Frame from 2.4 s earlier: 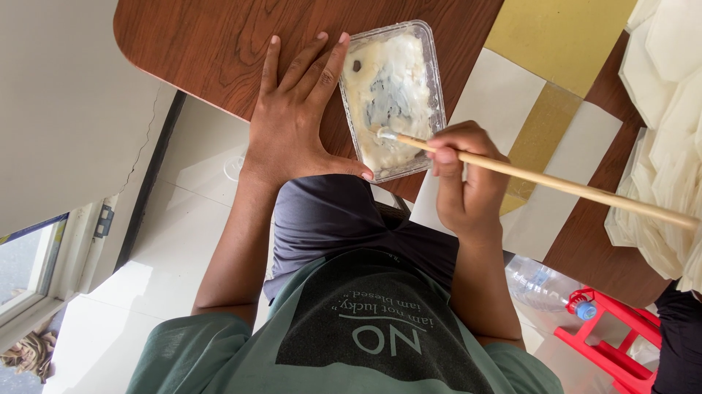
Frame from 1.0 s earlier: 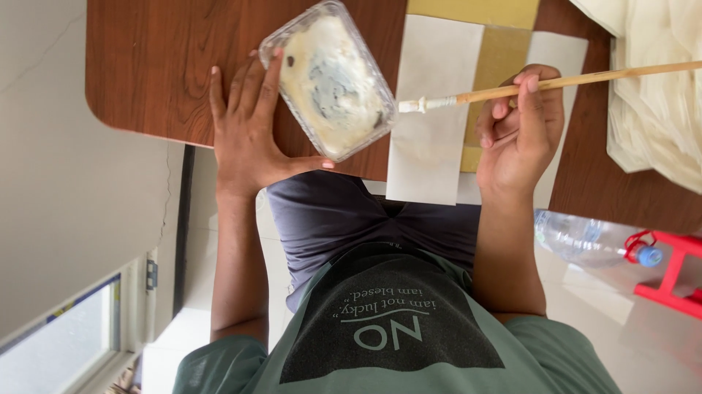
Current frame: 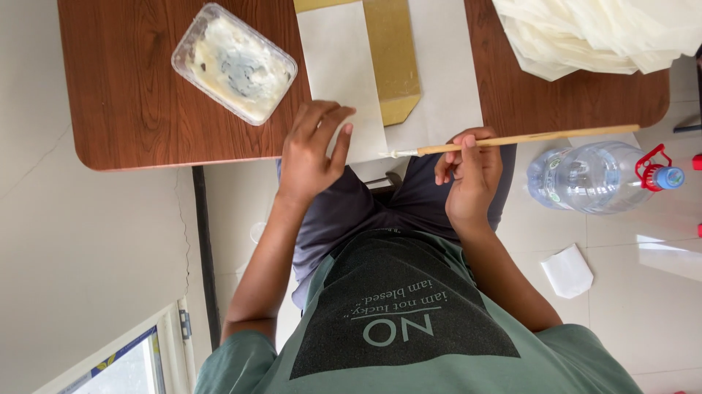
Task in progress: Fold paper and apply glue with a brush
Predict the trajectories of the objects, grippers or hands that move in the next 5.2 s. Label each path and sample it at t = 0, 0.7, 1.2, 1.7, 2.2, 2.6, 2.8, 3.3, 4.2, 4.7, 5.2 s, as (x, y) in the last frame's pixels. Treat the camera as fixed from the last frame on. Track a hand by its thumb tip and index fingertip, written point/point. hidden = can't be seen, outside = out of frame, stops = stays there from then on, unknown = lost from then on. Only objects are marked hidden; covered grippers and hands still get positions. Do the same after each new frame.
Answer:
long wooden glue brush: (510, 140) (475, 7) (446, 92) (445, 10) (445, 77) (443, 46) (442, 60) (415, 21) (435, 72) (451, 106) (453, 96)
left hand: (348, 124)/(355, 112) (352, 94)/(346, 54) (353, 94)/(344, 52) (352, 92)/(345, 51) (351, 94)/(344, 50) (353, 95)/(343, 50) (354, 96)/(343, 50) (354, 98)/(343, 53) (354, 96)/(342, 53) (355, 95)/(346, 52) (362, 103)/(347, 53)
right hand: (472, 136)/(457, 140) (428, 11)/(419, 29) (391, 72)/(391, 80) (400, 39)/(399, 58) (394, 61)/(395, 67) (401, 52)/(401, 65) (387, 62)/(389, 71) (387, 29)/(392, 46) (401, 63)/(400, 68) (394, 94)/(397, 100) (392, 97)/(395, 105)

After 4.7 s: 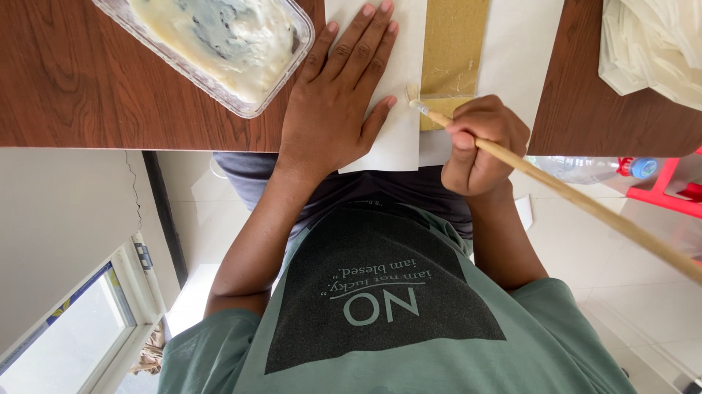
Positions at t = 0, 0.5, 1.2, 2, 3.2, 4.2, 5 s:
long wooden glue brush: (537, 175) (544, 160) (524, 194) (498, 86) (514, 243) (548, 177) (520, 235)
left hand: (396, 96)/(396, 24) (403, 107)/(397, 28) (404, 103)/(397, 28) (402, 104)/(398, 31) (406, 117)/(409, 48) stops
right hand: (466, 134)/(456, 124) (461, 137)/(454, 133) (468, 151)/(458, 138) (464, 108)/(452, 116) (465, 193)/(466, 177) (490, 152)/(484, 148) (467, 188)/(462, 176)

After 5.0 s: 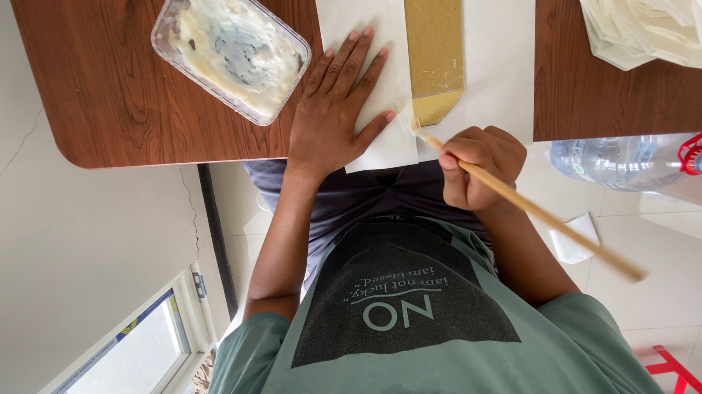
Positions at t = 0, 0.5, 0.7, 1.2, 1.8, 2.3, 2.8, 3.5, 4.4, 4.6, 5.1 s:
long wooden glue brush: (510, 195) (526, 167) (512, 186) (512, 153) (505, 168) (515, 133) (518, 78) (295, 7) (309, 30) outside outside
left hand: (395, 109)/(385, 49) (395, 107)/(385, 48) (394, 108)/(385, 48) (381, 98)/(384, 47) (383, 98)/(383, 45) (383, 97)/(385, 44) (355, 143)/(351, 106) (252, 111)/(159, 51) stops
right hand: (448, 154)/(447, 149) (445, 155)/(444, 154) (446, 150)/(446, 146) (446, 121)/(439, 117) (435, 140)/(434, 141) (436, 139)/(438, 145) (516, 75)/(510, 73) (241, 34)/(242, 28) (250, 49)/(257, 38) (248, 41)/(263, 34) (250, 31)/(260, 24)

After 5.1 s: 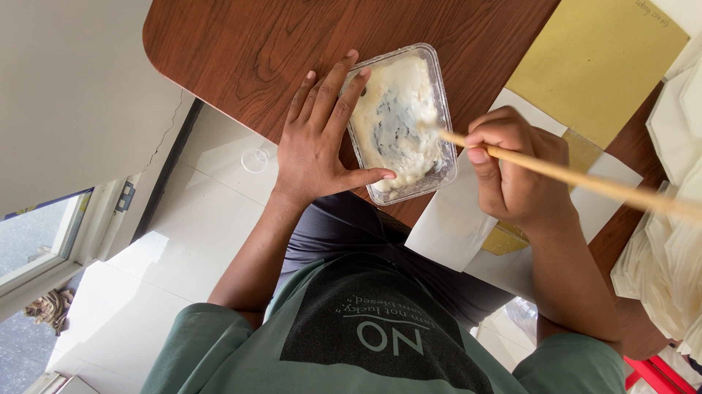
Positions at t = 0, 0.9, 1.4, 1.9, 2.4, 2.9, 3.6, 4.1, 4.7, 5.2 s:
long wooden glue brush: (548, 170) (699, 154) outside (584, 391) (569, 371) (590, 334) (575, 366) (584, 362) (573, 325) (589, 340)
left hand: (400, 179)/(367, 72) (399, 186)/(376, 93) (455, 243)/(471, 240) (490, 247)/(521, 195) stops
right hand: (479, 148)/(479, 137) outside outside/(647, 369) (545, 338)/(534, 317) (533, 322)/(521, 303) (530, 314)/(514, 299) (536, 323)/(518, 300) (543, 319)/(529, 300) (518, 302)/(501, 288) (533, 309)/(518, 292)

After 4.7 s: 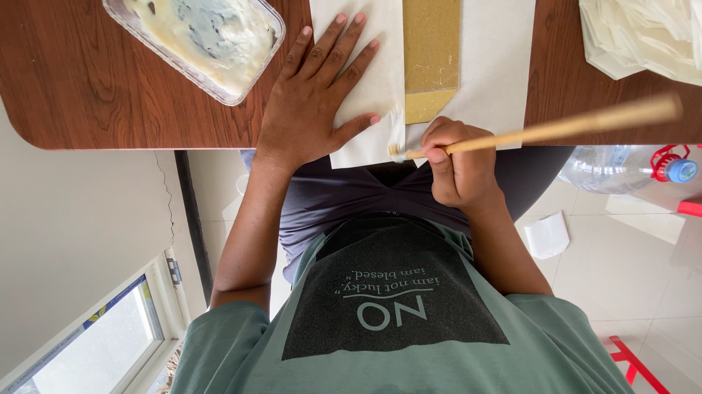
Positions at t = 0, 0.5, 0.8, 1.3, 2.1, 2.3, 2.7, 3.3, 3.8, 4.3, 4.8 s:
long wooden glue brush: (516, 136) (540, 140) (540, 144) (550, 132) (276, 93) (214, 35) (191, 5) (188, 0) stops
white paper sheet: (422, 61) (422, 61) (422, 61) (422, 61) (422, 61) (422, 61) (422, 61) (422, 61) (416, 58) (421, 62) (395, 60)
left hand: (386, 112)/(380, 38) (386, 113)/(382, 39) (386, 113)/(381, 39) (397, 190)/(390, 135) (197, 153)/(192, 148) (154, 97)/(152, 97) (125, 51)/(124, 60) (353, 80)/(374, 53) (398, 92)/(387, 13) (384, 74)/(376, 15) (393, 75)/outside
right hand: (434, 148)/(426, 148) (451, 145)/(445, 141) (448, 138)/(440, 131) (439, 157)/(434, 150) (278, 76)/(257, 62) (236, 10)/outside outside (501, 56)/(527, 26) (472, 63)/(507, 16) outside/(502, 2) (408, 17)/(415, 21)

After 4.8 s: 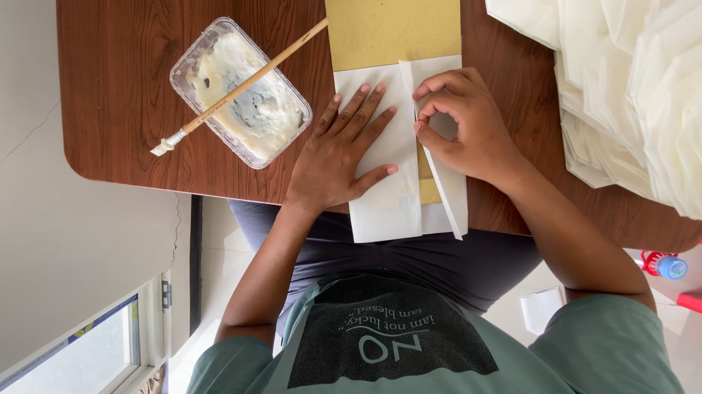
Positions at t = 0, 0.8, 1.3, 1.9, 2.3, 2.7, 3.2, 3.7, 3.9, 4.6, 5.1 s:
white paper sheet: (404, 151) (403, 146) (402, 145) (403, 145) (402, 146) (402, 147) (402, 149) (402, 145) (402, 146) (391, 156) (391, 160)
left hand: (399, 166)/(395, 106) (406, 165)/(398, 100) (406, 164)/(398, 101) (399, 161)/(391, 96) (380, 145)/(387, 99) (381, 147)/(387, 100) (381, 147)/(386, 99) (383, 144)/(389, 99) (392, 165)/(394, 119) (361, 234)/(381, 215) (357, 206)/(376, 195)
right hand: (417, 124)/(422, 128) (411, 120)/(423, 128) (412, 121)/(424, 128) (409, 123)/(415, 127) (434, 95)/(435, 74) (412, 118)/(416, 56) (397, 147)/(413, 80) (398, 260)/(412, 201) (429, 257)/(426, 222) (419, 237)/(439, 202) (419, 247)/(437, 206)

